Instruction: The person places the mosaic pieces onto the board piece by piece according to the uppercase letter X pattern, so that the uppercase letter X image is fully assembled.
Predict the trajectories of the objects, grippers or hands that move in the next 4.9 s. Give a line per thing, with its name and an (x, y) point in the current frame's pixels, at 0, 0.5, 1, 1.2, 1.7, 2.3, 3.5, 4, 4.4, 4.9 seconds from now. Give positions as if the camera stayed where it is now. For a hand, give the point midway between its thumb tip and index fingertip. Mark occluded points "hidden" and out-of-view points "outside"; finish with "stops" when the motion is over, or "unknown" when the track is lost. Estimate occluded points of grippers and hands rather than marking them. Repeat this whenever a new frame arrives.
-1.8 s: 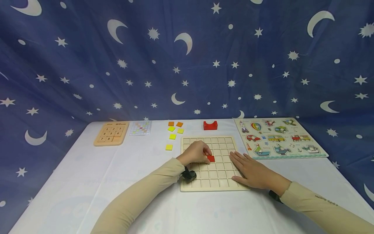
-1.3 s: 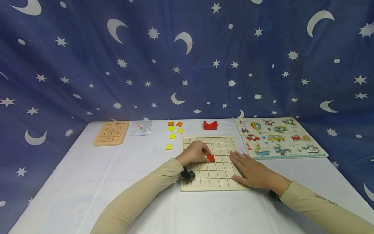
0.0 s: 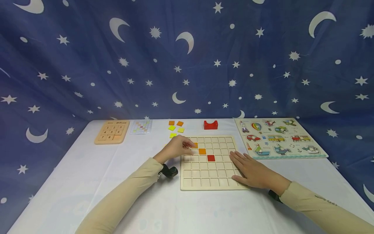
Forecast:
yellow square tile: (170, 147) (170, 147) (170, 147) (170, 147) (169, 146) (170, 147) (179, 143) (193, 142) (201, 143) (211, 145)
left hand: (194, 151) (175, 143) (169, 145) (168, 147) (169, 147) (169, 148) (178, 144) (192, 144) (201, 145) (210, 147)

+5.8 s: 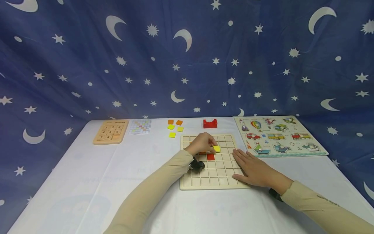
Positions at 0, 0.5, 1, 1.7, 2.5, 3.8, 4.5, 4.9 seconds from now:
left hand: (215, 150) (215, 151) (214, 150) (213, 150) (198, 146) (173, 135) stops

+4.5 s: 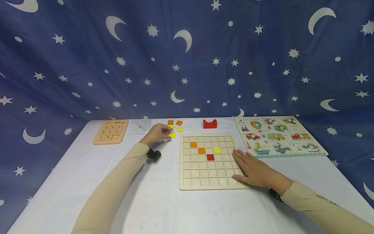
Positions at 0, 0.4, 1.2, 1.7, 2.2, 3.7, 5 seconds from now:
yellow square tile: (172, 135) (172, 135) (172, 136) (172, 136) (172, 136) (190, 132) (216, 138)
left hand: (172, 135) (172, 135) (171, 136) (171, 136) (171, 136) (190, 133) (216, 139)

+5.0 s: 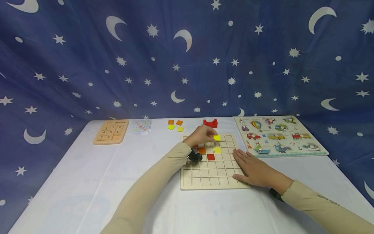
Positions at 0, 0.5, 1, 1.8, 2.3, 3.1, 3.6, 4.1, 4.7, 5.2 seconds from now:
yellow square tile: (217, 138) (220, 140) (222, 142) stops
left hand: (216, 139) (219, 141) (221, 143) (222, 144) (222, 144) (222, 143) (222, 141) (215, 139) (201, 138) (189, 137)

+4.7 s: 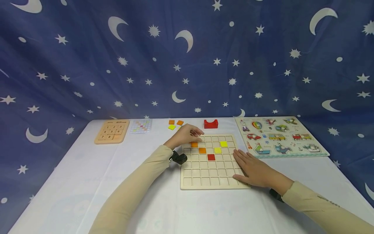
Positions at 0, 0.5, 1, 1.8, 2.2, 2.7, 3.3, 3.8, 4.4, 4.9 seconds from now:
left hand: (202, 138) (190, 137) (176, 130) (171, 128) (171, 129) (170, 131) (170, 134) (170, 135) (171, 134) (174, 134)

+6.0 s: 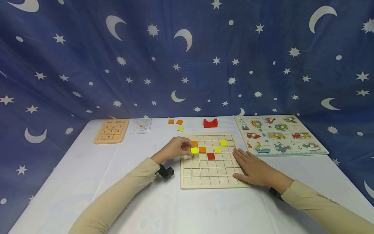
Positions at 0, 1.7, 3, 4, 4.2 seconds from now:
yellow square tile: (195, 150) (203, 163) stops
left hand: (193, 152) (200, 164) (198, 159) (178, 130) (177, 130)

